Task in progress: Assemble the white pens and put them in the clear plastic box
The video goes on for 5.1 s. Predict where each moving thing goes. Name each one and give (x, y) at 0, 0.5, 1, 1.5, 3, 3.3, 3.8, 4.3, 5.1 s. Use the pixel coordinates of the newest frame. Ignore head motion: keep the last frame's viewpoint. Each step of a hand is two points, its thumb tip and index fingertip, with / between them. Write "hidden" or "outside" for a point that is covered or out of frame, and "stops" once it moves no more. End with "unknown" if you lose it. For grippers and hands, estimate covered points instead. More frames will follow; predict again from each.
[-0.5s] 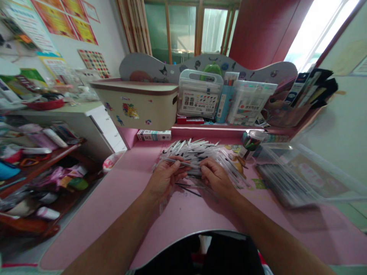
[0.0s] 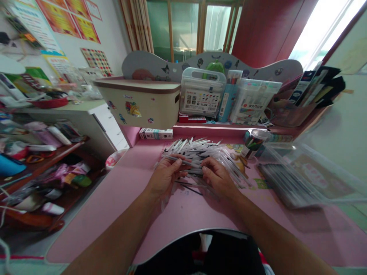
white pen: (183, 162) (145, 147) hidden hidden (196, 169) (196, 171) (198, 172) (198, 172) (194, 171)
left hand: (184, 161)/(182, 159) (155, 147)/(156, 149) (172, 175)/(175, 174) (179, 172)/(180, 169) (191, 174)/(195, 177) (193, 176)/(196, 176) (194, 176)/(197, 177) (195, 176)/(199, 178) (192, 176)/(194, 176)
right hand: (203, 168)/(202, 170) (200, 176)/(199, 177) (198, 178)/(198, 180) (197, 178)/(195, 175) (203, 171)/(201, 171) (202, 169)/(199, 170) (203, 168)/(202, 172) (202, 167)/(202, 172) (197, 176)/(197, 178)

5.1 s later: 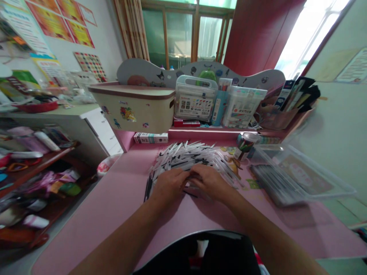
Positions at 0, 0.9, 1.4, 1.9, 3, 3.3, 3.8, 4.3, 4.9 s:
black pen refill: hidden hidden hidden hidden (186, 168) (182, 169) (158, 151) (180, 169) (198, 152)
left hand: (187, 178)/(189, 179) (172, 163)/(175, 157) (156, 155)/(158, 150) (146, 150)/(145, 145) (167, 159)/(169, 158) (185, 174)/(187, 173) (163, 153)/(163, 158) (182, 167)/(178, 169) (152, 154)/(154, 153)

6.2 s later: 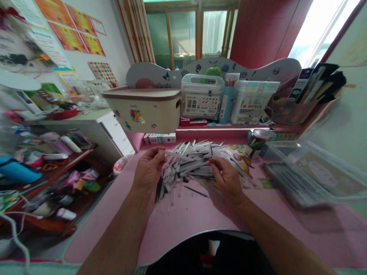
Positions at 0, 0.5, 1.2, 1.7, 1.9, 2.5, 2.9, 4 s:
white pen: (166, 155) (185, 173) (189, 176) (192, 176) (188, 163) (172, 156) (176, 158) (194, 178)
black pen refill: (208, 162) (220, 158) (209, 164) (204, 170) hidden hidden hidden hidden
left hand: (166, 152)/(163, 150) (194, 173)/(197, 169) (199, 177)/(199, 175) (200, 180)/(199, 176) (191, 171)/(194, 161) (176, 158)/(177, 151) (179, 161)/(182, 152) (198, 183)/(196, 182)
right hand: (214, 167)/(208, 162) (231, 149)/(231, 149) (223, 155)/(225, 153) (214, 160)/(212, 160) (203, 174)/(196, 165) (187, 190)/(187, 189) (188, 189)/(190, 191) (199, 179)/(201, 176)

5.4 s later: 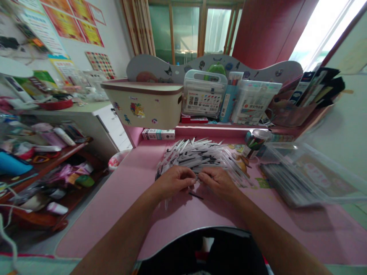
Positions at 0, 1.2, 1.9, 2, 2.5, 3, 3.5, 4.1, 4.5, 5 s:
white pen: (195, 179) (195, 179) (195, 177) (195, 177) (194, 176) (176, 157) (171, 156) (159, 162) (162, 165) (177, 168)
left hand: (196, 182)/(196, 183) (195, 183)/(196, 185) (194, 183)/(196, 185) (194, 184)/(196, 185) (194, 180)/(195, 180) (182, 156)/(182, 150) (176, 154)/(176, 149) (163, 147)/(162, 146) (164, 147)/(163, 147) (175, 152)/(171, 150)
right hand: (200, 175)/(203, 185) (200, 176)/(201, 182) (202, 181)/(201, 181) (202, 180)/(203, 182) (200, 175)/(203, 182) (202, 175)/(198, 174) (194, 179)/(190, 176) (185, 186)/(179, 180) (185, 186)/(184, 185) (193, 178)/(188, 177)

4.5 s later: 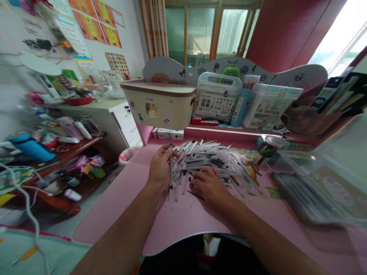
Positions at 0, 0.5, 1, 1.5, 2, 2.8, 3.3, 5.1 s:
white pen: (171, 165) (186, 169) (195, 162) (199, 163) (213, 171) (213, 171) (208, 169) hidden
left hand: (174, 148)/(173, 147) (185, 153)/(180, 151) (185, 156)/(179, 154) (190, 159)/(185, 158) (206, 178)/(206, 187) (204, 178)/(205, 180) (201, 170)/(201, 169) (180, 153)/(179, 147)
right hand: (192, 188)/(191, 187) (200, 181)/(195, 179) (217, 167)/(218, 165) (217, 167)/(219, 165) (226, 159)/(221, 163) (226, 159)/(222, 166) (215, 174)/(216, 175) (329, 158)/(339, 170)

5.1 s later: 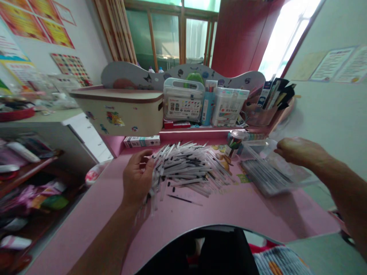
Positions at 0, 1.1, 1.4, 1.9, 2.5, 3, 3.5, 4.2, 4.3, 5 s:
white pen barrel: hidden hidden hidden hidden hidden hidden hidden hidden (176, 168) (167, 160)
left hand: (153, 160)/(152, 153) (145, 158)/(146, 155) (172, 176)/(177, 173) (168, 169)/(172, 169) (166, 169)/(173, 165) (164, 168)/(171, 165) (167, 170)/(173, 167) (173, 176)/(179, 175) (173, 175)/(178, 173) (170, 173)/(166, 149)
right hand: (273, 142)/(279, 150) (190, 183)/(189, 185) (189, 182)/(189, 184) (193, 178)/(193, 181) (198, 169)/(193, 169) (202, 169)/(197, 169) (202, 170)/(198, 172) (198, 174)/(193, 167) (208, 163)/(202, 157) (174, 198)/(172, 196)

